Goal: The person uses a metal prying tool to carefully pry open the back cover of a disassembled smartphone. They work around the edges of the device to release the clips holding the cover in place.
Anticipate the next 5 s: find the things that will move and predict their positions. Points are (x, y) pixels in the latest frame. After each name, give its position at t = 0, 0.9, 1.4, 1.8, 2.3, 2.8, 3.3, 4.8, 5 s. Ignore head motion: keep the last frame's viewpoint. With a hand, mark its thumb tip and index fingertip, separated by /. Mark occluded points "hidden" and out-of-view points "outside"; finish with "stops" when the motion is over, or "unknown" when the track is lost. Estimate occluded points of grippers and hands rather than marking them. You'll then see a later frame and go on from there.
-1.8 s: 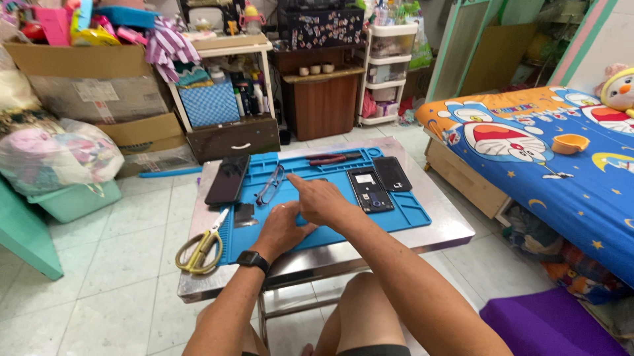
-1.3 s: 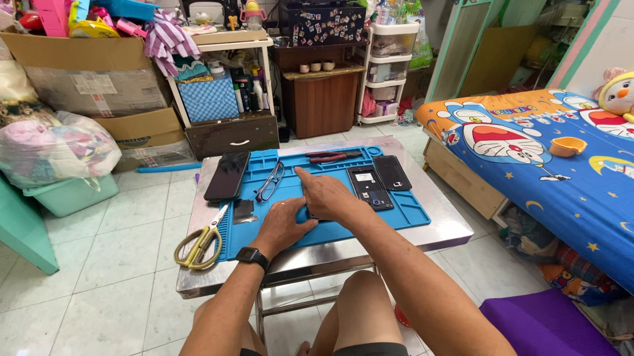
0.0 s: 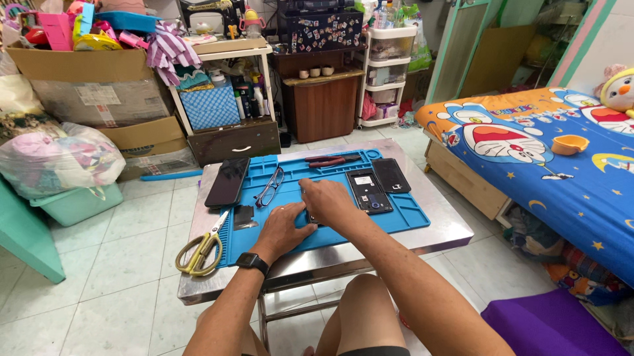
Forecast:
left hand: (317, 226)/(310, 208) (315, 226)/(310, 207) (318, 225)/(310, 203) (316, 225)/(312, 209) (316, 225)/(312, 210) (314, 226)/(307, 209) (314, 223)/(312, 195) (318, 225)/(307, 199) (304, 205)/(296, 197)
right hand: (306, 194)/(303, 186) (307, 194)/(299, 185) (309, 188)/(305, 183) (308, 193)/(301, 182) (307, 189)/(301, 184) (302, 189)/(295, 174) (306, 187)/(295, 168) (313, 177)/(310, 168) (306, 180)/(291, 172)

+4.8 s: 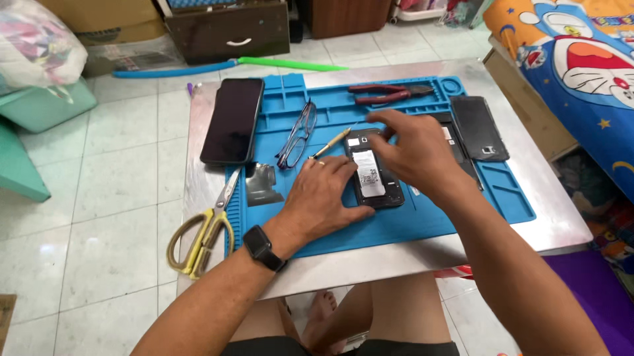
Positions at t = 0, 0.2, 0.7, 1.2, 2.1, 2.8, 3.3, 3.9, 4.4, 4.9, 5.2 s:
thin brass-colored screwdriver-like prying tool: (332, 143) (332, 137) (356, 129) (386, 117) (370, 122) (355, 115) (360, 119) hidden hidden hidden hidden
left hand: (373, 213)/(357, 167) (352, 177)/(340, 163) (325, 153)/(328, 146) (370, 206)/(347, 163) (373, 214)/(352, 174) (370, 214)/(354, 174) (370, 212)/(353, 172) (374, 207)/(360, 165) (373, 215)/(355, 177) stops
right hand: (371, 135)/(366, 118) (354, 133)/(331, 115) (353, 134)/(340, 135) (381, 112)/(385, 89) (371, 112)/(367, 100) (357, 103)/(345, 90) (352, 105)/(348, 92) (357, 93)/(362, 97) (357, 102)/(348, 94) (358, 128)/(328, 93) (354, 117)/(344, 80)

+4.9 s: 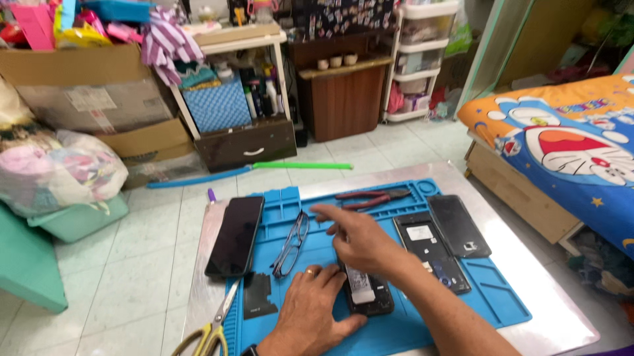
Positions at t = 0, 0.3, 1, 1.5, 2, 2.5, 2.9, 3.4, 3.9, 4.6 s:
left hand: (362, 317)/(345, 280) (364, 320)/(345, 276) (366, 317)/(346, 278) (365, 318)/(346, 277) (364, 330)/(346, 283) (366, 321)/(344, 278) stops
right hand: (339, 236)/(311, 209) (336, 225)/(325, 196) (338, 227)/(327, 204) (337, 228)/(327, 204) (340, 236)/(325, 213) (343, 219)/(330, 210) (348, 223)/(331, 211) (339, 226)/(330, 208) (345, 229)/(328, 212) (345, 226)/(331, 217)

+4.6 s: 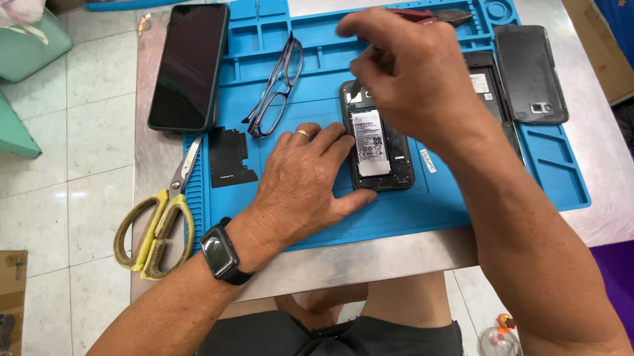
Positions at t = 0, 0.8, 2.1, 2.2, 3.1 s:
thin brass-colored screwdriver-like prying tool: (363, 79) (426, 122) (446, 110) (441, 112) (397, 129)
left hand: (371, 196)/(350, 142) (371, 196)/(354, 146) (322, 276)/(319, 262) (321, 274)/(319, 262) (331, 313)/(327, 293)
right hand: (366, 55)/(343, 34) (428, 140)/(415, 131) (452, 133)/(442, 130) (414, 153)/(400, 157) (405, 148)/(404, 131)

